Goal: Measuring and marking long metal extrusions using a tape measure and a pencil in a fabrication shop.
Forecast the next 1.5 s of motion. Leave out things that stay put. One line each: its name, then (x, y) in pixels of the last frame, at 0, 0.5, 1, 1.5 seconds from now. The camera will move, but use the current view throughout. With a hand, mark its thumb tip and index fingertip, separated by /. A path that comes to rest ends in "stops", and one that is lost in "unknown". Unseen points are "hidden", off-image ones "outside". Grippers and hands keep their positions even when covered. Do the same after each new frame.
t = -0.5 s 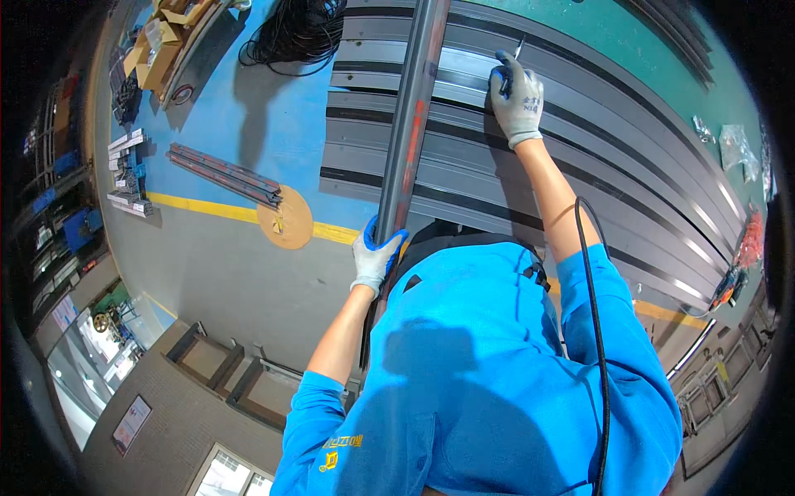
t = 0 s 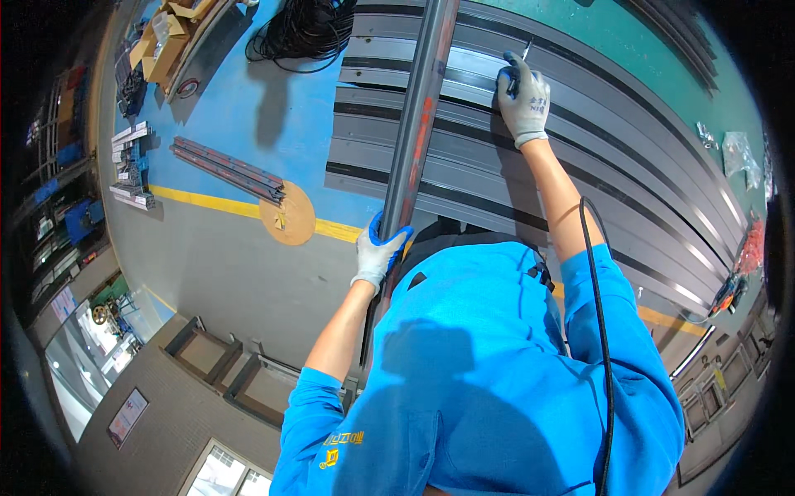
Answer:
long dark gray metal bar with red marks: (414, 134) (421, 112) (424, 108) (425, 106)
slim marking pen: (525, 52) (522, 58) (489, 31) (477, 30)
left hand: (407, 232)/(388, 216) (425, 96)/(414, 69) (437, 90)/(421, 62) (441, 90)/(426, 63)
right hand: (502, 79)/(507, 54) (498, 85)/(504, 60) (473, 64)/(479, 35) (464, 63)/(465, 35)

